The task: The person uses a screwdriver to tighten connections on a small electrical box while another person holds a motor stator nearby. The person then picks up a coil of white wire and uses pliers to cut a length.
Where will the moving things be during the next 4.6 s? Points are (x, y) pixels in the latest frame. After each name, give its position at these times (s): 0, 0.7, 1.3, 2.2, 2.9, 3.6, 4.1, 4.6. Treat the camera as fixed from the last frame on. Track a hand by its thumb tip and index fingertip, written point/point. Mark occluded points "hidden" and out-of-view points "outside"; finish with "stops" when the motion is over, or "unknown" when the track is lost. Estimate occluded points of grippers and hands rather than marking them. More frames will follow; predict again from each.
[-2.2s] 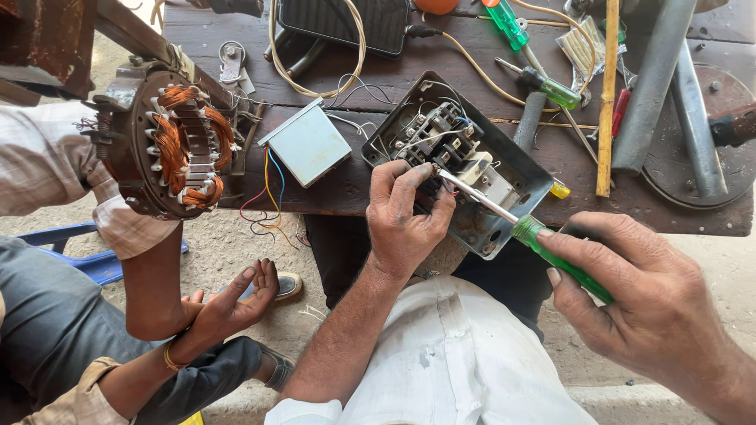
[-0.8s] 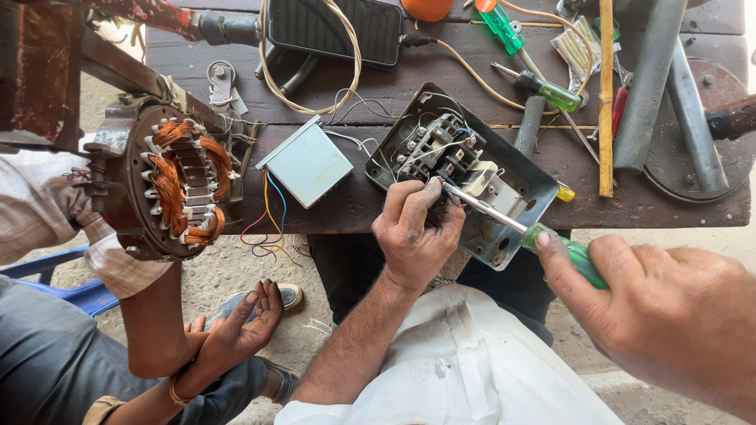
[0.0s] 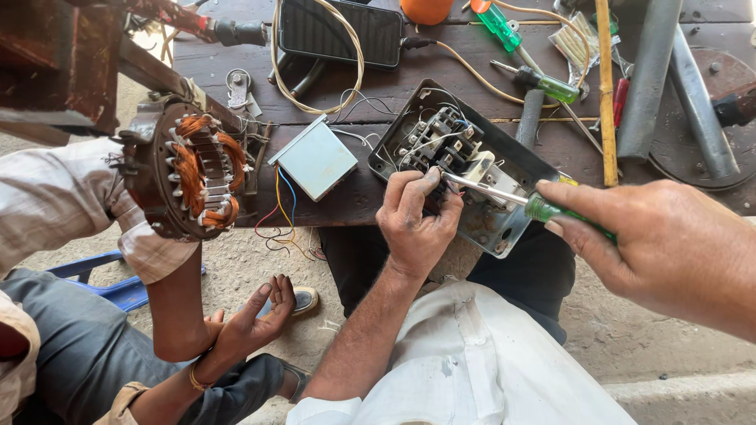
right hand: (559, 230)/(550, 189) (564, 228)/(556, 201) (554, 233)/(543, 188) (572, 242)/(527, 221) (563, 247)/(530, 202) (559, 249)/(540, 201) (557, 255)/(524, 217) (550, 247)/(545, 198)

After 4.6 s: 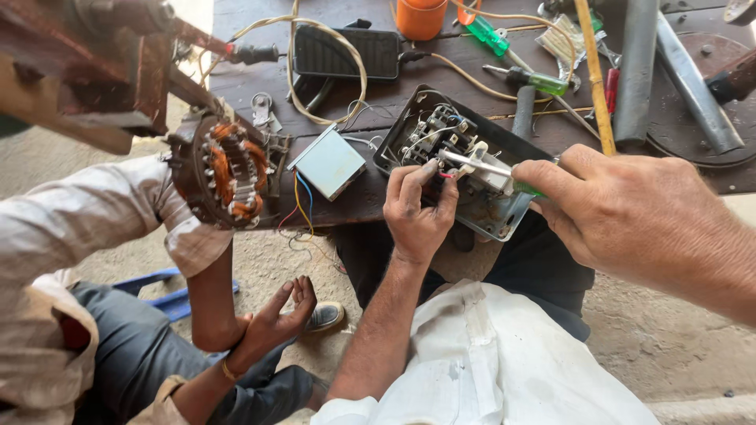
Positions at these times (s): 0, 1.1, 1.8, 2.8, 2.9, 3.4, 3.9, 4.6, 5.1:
large green-handled screwdriver: (523, 177) (523, 177) (530, 196) (529, 187) (528, 185) stops
left hand: (452, 178)/(435, 165) (452, 182)/(441, 154) (433, 172)/(442, 154) (436, 172)/(443, 152) (436, 170)/(441, 152) (442, 174)/(440, 158) (443, 172)/(442, 168) stops
right hand: (541, 214)/(531, 170) (557, 193)/(532, 168) (552, 227)/(555, 188) (562, 224)/(551, 177) (571, 220)/(549, 176) (569, 219)/(517, 193) (573, 221)/(530, 186) (559, 213)/(523, 182) (561, 222)/(533, 185)

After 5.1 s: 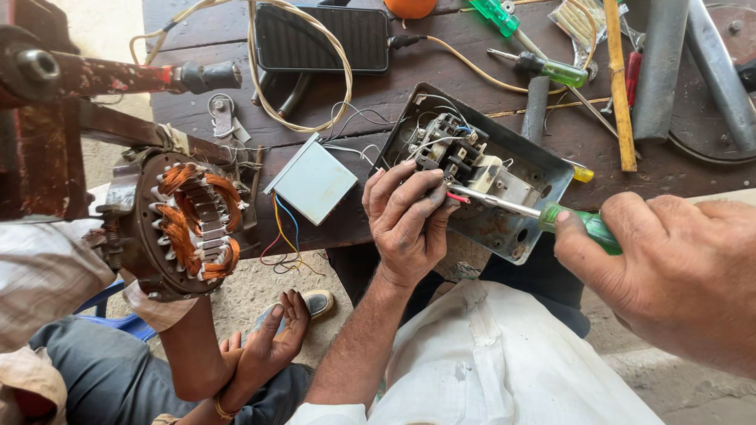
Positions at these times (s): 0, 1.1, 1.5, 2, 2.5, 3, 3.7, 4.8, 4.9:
large green-handled screwdriver: (549, 217) (550, 221) (545, 228) (579, 241) (573, 233) (523, 193) (560, 180) (554, 205) (550, 206)
open metal electrical switch box: (474, 171) (473, 174) (471, 171) (475, 193) (471, 187) (460, 185) (471, 180) (467, 177) (464, 177)
left hand: (457, 200)/(449, 193) (455, 199)/(445, 196) (452, 200)/(444, 197) (462, 219)/(444, 203) (451, 208)/(423, 189) (444, 201)/(426, 177) (460, 203)/(461, 186) (451, 200)/(433, 190) (451, 198)/(433, 188)
right hand: (593, 265)/(563, 222) (594, 271)/(553, 223) (559, 251)/(567, 228) (605, 280)/(601, 235) (608, 269)/(614, 227) (559, 219)/(558, 178) (583, 210)/(594, 175) (591, 234)/(575, 193) (593, 236)/(561, 201)

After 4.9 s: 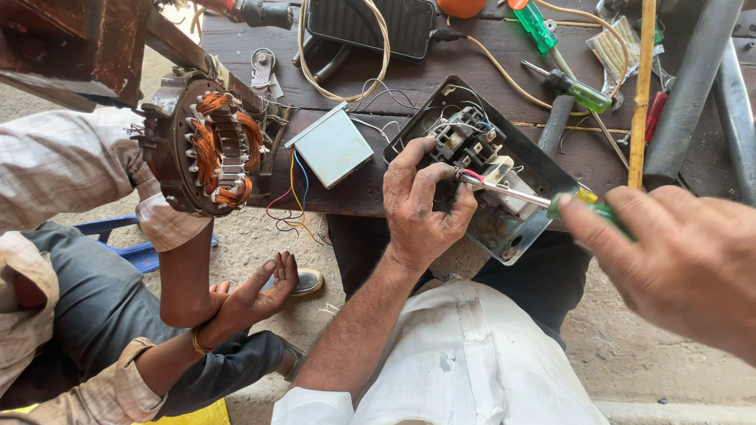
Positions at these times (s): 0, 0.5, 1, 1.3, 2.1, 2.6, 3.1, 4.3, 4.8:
large green-handled screwdriver: (558, 207) (561, 215) (550, 219) (551, 230) (595, 157) (585, 161) (597, 160) (588, 154) (594, 175)
open metal electrical switch box: (482, 169) (483, 163) (479, 166) (476, 177) (489, 179) (488, 183) (481, 180) stops
left hand: (465, 184)/(451, 170) (465, 178)/(457, 169) (460, 182)/(452, 172) (466, 197)/(445, 180) (437, 194)/(434, 185) (435, 198)/(424, 185) (409, 203)/(398, 223) (387, 224)/(395, 232) (348, 237)/(357, 234)
right hand: (592, 242)/(569, 202) (595, 264)/(567, 225) (564, 257)/(561, 223) (567, 265)/(570, 225) (596, 187)/(623, 172) (592, 188)/(614, 179) (597, 187)/(624, 171) (601, 181)/(619, 174) (594, 190)/(606, 176)

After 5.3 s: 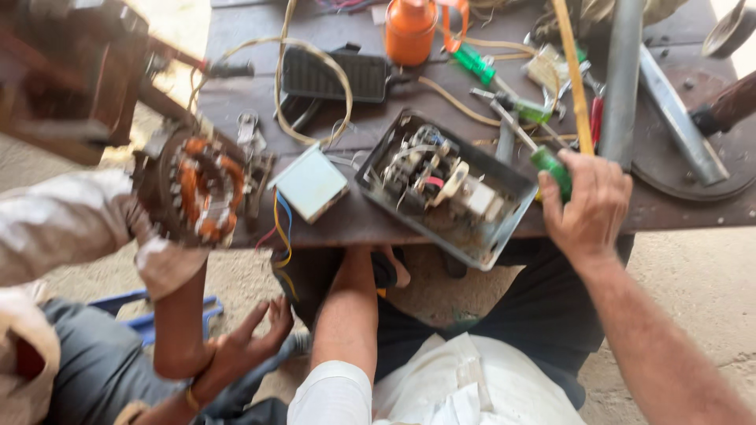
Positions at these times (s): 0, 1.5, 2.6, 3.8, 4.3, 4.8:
large green-handled screwdriver: (540, 155) (524, 164) stops
coil of white wire: hidden (414, 272) (361, 299) (346, 309) (367, 309) (372, 313)
left hand: (375, 225)/(371, 227) (373, 250)/(392, 248) (304, 318)/(330, 300) (265, 336)/(282, 330) (296, 321)/(312, 315) (308, 316)/(328, 304)
right hand: (542, 176)/(563, 162) (508, 235)/(521, 233) (414, 392)/(410, 382) (363, 341)/(360, 327) (336, 316)/(324, 292) (332, 327)/(323, 321)

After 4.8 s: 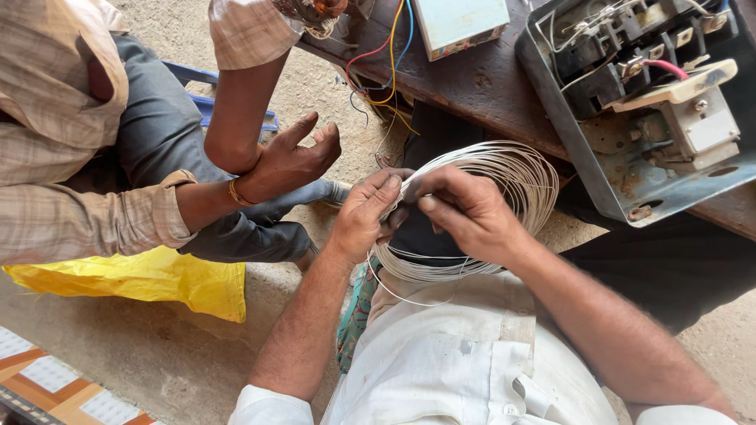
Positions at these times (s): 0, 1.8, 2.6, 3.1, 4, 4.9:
coil of white wire: (465, 213) (463, 220) (479, 252) (508, 252) (487, 236) (449, 234)
left hand: (392, 181)/(415, 180) (392, 168)/(393, 158) (410, 230)/(402, 204) (446, 237)/(450, 196) (408, 236)/(407, 241) (367, 246)/(381, 253)
right hand: (418, 205)/(412, 194) (458, 267)/(450, 253) (449, 237)/(427, 203) (458, 224)/(440, 184) (681, 291)/(709, 282) outside

